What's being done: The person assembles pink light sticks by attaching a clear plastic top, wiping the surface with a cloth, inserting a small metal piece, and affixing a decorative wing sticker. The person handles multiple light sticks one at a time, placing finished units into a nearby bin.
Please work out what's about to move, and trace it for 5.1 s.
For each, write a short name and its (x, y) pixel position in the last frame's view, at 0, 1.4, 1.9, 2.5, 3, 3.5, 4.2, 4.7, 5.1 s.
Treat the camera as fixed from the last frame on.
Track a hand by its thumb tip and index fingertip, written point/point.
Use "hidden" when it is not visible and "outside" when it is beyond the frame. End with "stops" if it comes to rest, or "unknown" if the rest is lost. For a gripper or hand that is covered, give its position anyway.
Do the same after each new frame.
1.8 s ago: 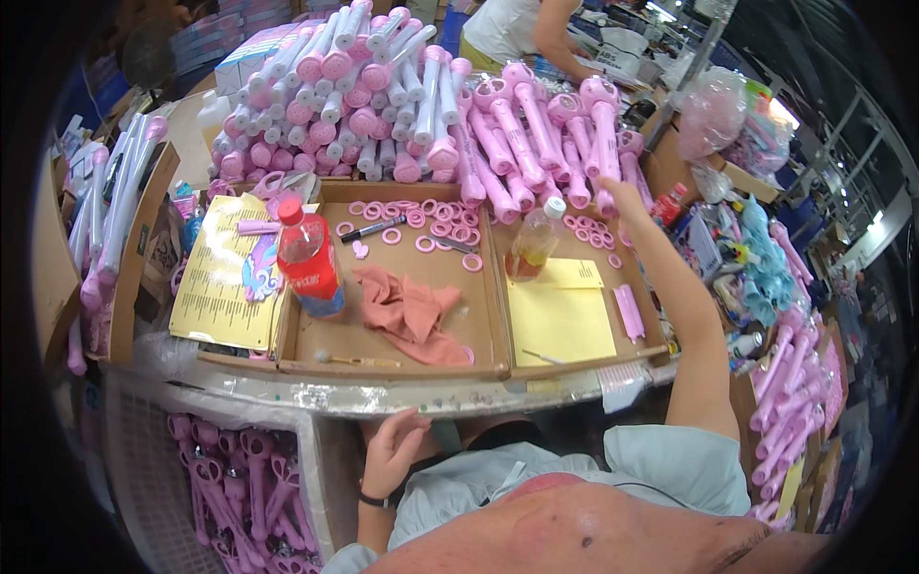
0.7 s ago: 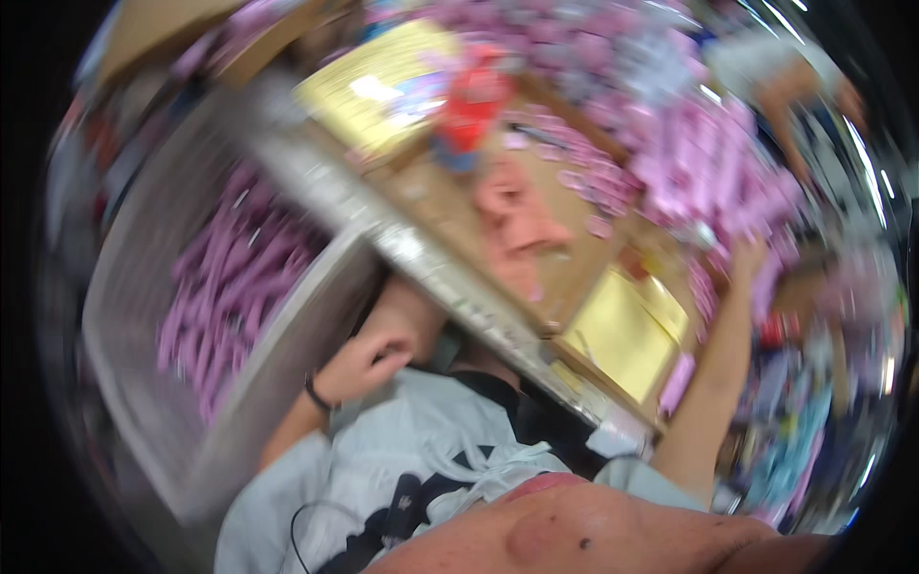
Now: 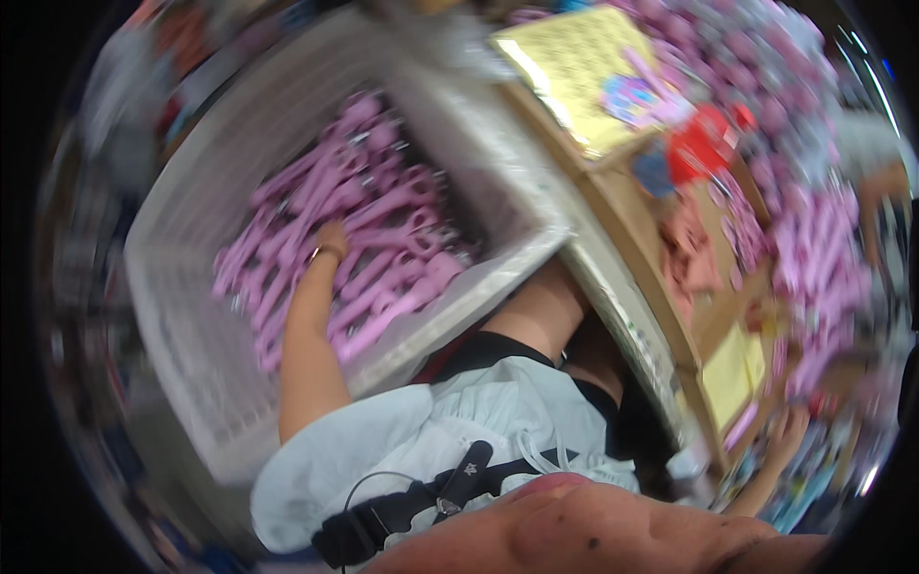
pink light stick with silver crown: hidden (717, 297) (710, 340) (727, 343) (650, 266) (633, 279) (641, 326) (638, 347) (651, 355)
salmon wiping cloth: (686, 255) (736, 325) (721, 318) (718, 320) (662, 350) (589, 404) (711, 358) (716, 337) (698, 339)
left hand: (345, 239)/(338, 225) (651, 377)/(653, 344) (638, 404)/(645, 378) (624, 336)/(645, 320) (666, 297)/(684, 265) (615, 229)/(657, 259) (659, 314)/(655, 310) (639, 376)/(636, 351) (662, 384)/(664, 326)
right hand: (788, 412)/(792, 405) (746, 335)/(753, 327) (749, 327)/(742, 308) (729, 329)/(730, 318) (615, 376)/(647, 346) (594, 408)/(604, 367) (727, 395)/(718, 361) (739, 327)/(716, 299) (708, 325)/(713, 290)

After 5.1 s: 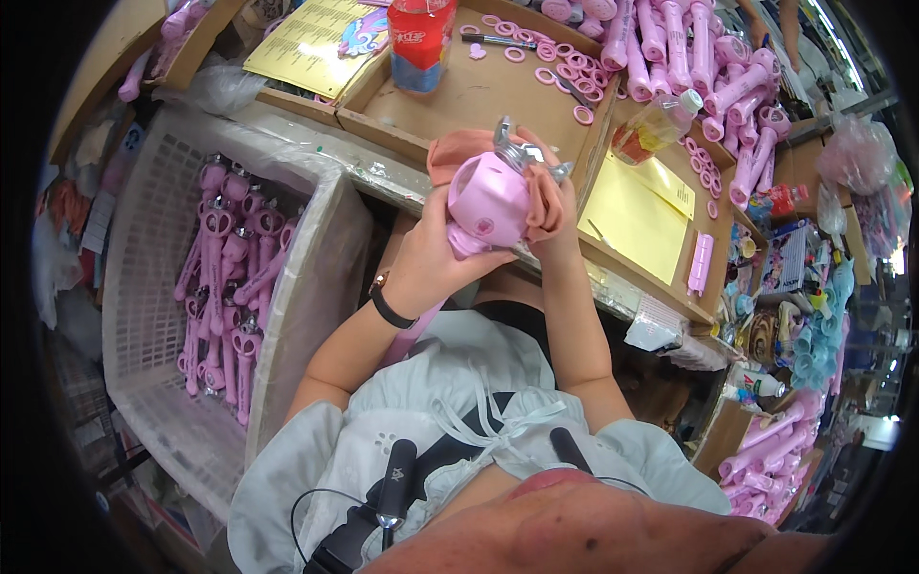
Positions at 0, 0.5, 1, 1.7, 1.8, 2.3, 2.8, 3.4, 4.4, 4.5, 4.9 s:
pink light stick with silver crown: (471, 232) (474, 256) (476, 245) (457, 236) (452, 233) (391, 186) (445, 180) (449, 184) (437, 187) stops
salmon wiping cloth: (534, 189) (581, 204) (563, 246) (533, 219) (536, 212) (538, 133) stops
left hand: (504, 257)/(474, 197) (476, 230)/(481, 208) (443, 206)/(495, 235) (437, 208)/(474, 189) (423, 195)/(480, 200) (333, 143)/(424, 144) (462, 198)/(452, 156) (455, 200)/(457, 162) (393, 176)/(453, 154) (430, 194)/(457, 167) (457, 214)/(452, 175)
right hand: (527, 169)/(524, 134) (561, 177)/(548, 144) (533, 206)/(557, 145) (499, 220)/(510, 190) (520, 175)/(530, 150) (445, 276)/(447, 245) (448, 306)/(461, 276) (453, 312)/(466, 282) (451, 314)/(464, 278) stops

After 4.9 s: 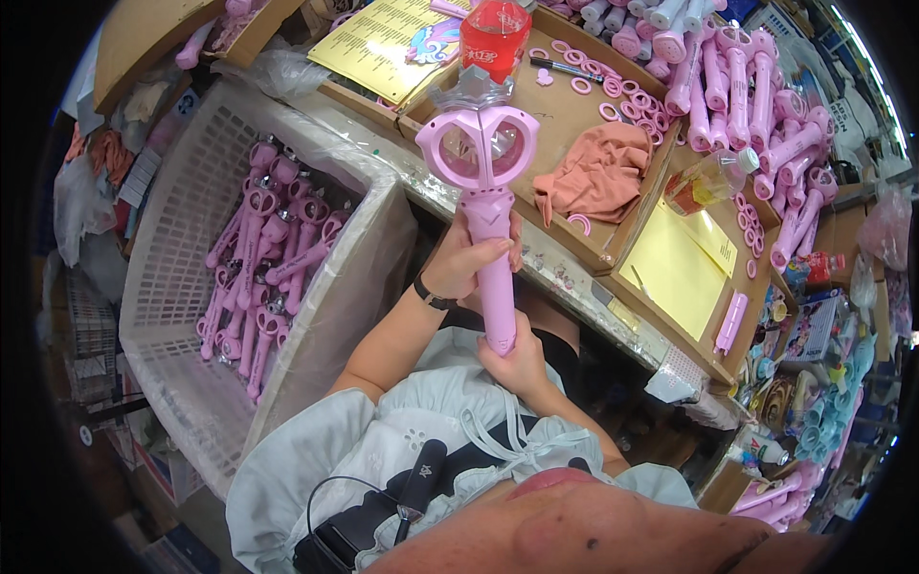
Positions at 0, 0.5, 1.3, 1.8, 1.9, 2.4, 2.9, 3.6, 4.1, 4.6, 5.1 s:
pink light stick with silver crown: (488, 212) (492, 221) (493, 235) (502, 236) (493, 230) (471, 214) (483, 214) (493, 217) (497, 213) (500, 223) (516, 233)
thin metal tool: (638, 277) (638, 277) (638, 277) (638, 277) (638, 277) (639, 282) (608, 260) (549, 240) (536, 255) (532, 259) (533, 270)
left hand: (506, 243)/(506, 203) (509, 249)/(509, 203) (420, 205)/(523, 203) (431, 204)/(529, 211) (424, 199)/(523, 203) (406, 178)/(499, 196) (446, 174)/(504, 194) (492, 203)/(499, 188) (508, 249)/(485, 194) (510, 255)/(494, 209) (522, 265)/(503, 214)
right hand: (480, 341)/(500, 308) (480, 344)/(499, 311) (585, 185)/(596, 140) (560, 172)/(562, 136) (558, 188)/(563, 146) (659, 307)/(663, 300) (627, 284)/(633, 269) (562, 270)/(574, 262) (551, 272)/(547, 270) (545, 274)/(546, 261) (539, 279)/(527, 278)

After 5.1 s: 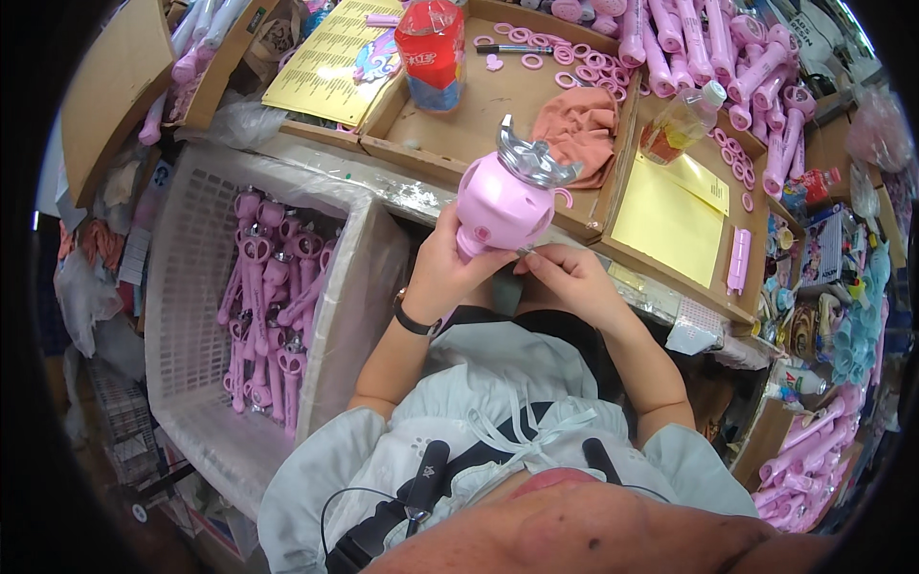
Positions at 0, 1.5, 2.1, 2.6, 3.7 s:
pink light stick with silver crown: (495, 222) (490, 227) (494, 237) (481, 233) (471, 233)
left hand: (508, 251)/(479, 206) (505, 259)/(468, 203) (508, 271)/(471, 200) (496, 256)/(472, 210) (454, 209)/(476, 215)
right hand: (529, 261)/(518, 263) (529, 260)/(532, 247) (528, 270)/(529, 260) (523, 264)/(525, 253) (516, 251)/(523, 233)

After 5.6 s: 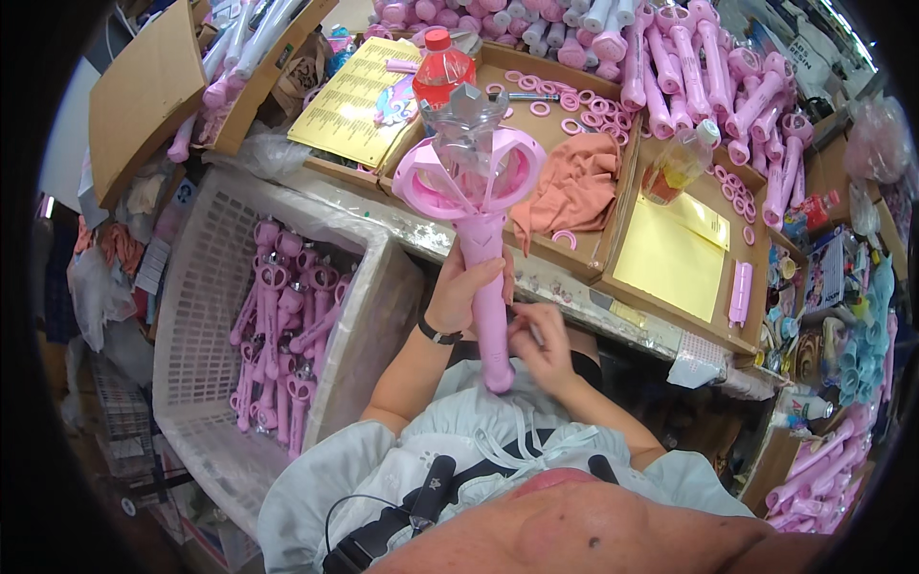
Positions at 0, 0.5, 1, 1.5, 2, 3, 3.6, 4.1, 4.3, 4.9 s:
left hand: (495, 262)/(499, 215) (504, 276)/(511, 241) (468, 236)/(487, 216) (495, 248)/(482, 196) (492, 256)/(490, 214) (408, 210)/(483, 190) (492, 253)/(487, 224) (472, 231)/(482, 210) (447, 228)/(485, 209) (485, 256)/(487, 227)
right hand: (516, 337)/(518, 308) (545, 186)/(544, 158) (472, 329)/(492, 274) (473, 361)/(486, 325) (472, 363)/(485, 327) stops

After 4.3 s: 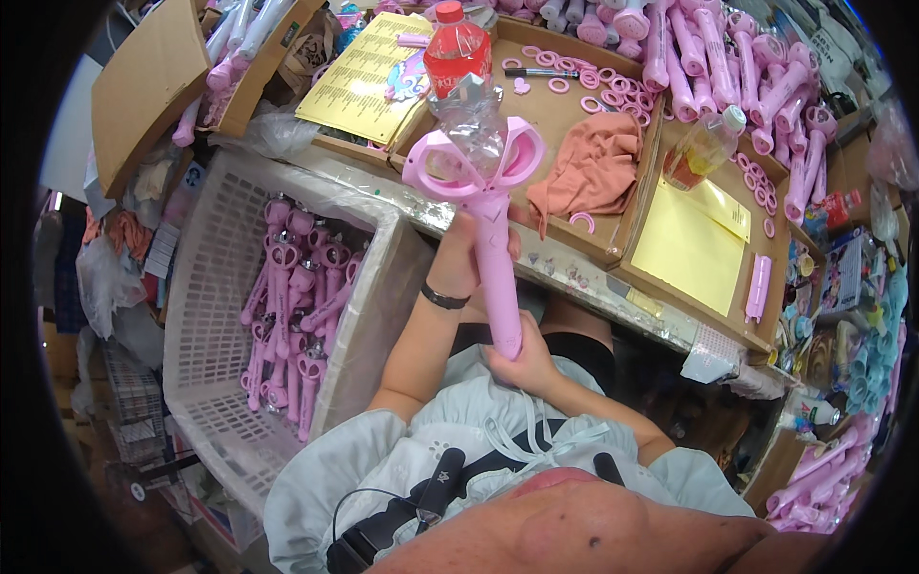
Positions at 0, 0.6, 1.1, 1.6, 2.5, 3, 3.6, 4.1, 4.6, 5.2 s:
pink light stick with silver crown: (487, 218) (484, 217) (473, 226) (501, 242) (482, 215) (483, 219) (527, 254) (532, 253) stops
thin metal tool: hidden hidden hidden (500, 345) hidden hidden (569, 119) (571, 118) (587, 137) hidden
left hand: (459, 209)/(500, 190) (499, 239)/(501, 207) (433, 210)/(491, 186) (466, 174)/(435, 137) (451, 181)/(413, 150) (452, 174)/(410, 141) (523, 182)/(502, 144) (530, 184)/(510, 146) (535, 191)/(512, 150) (530, 185)/(518, 152)
right hand: (487, 353)/(501, 315) (489, 352)/(502, 314) (492, 357)/(500, 319) (537, 387)/(518, 365) (534, 330)/(548, 297) (520, 340)/(543, 302) (528, 182)/(558, 130) (537, 186)/(557, 137) (548, 183)/(567, 147) (508, 314)/(527, 270)

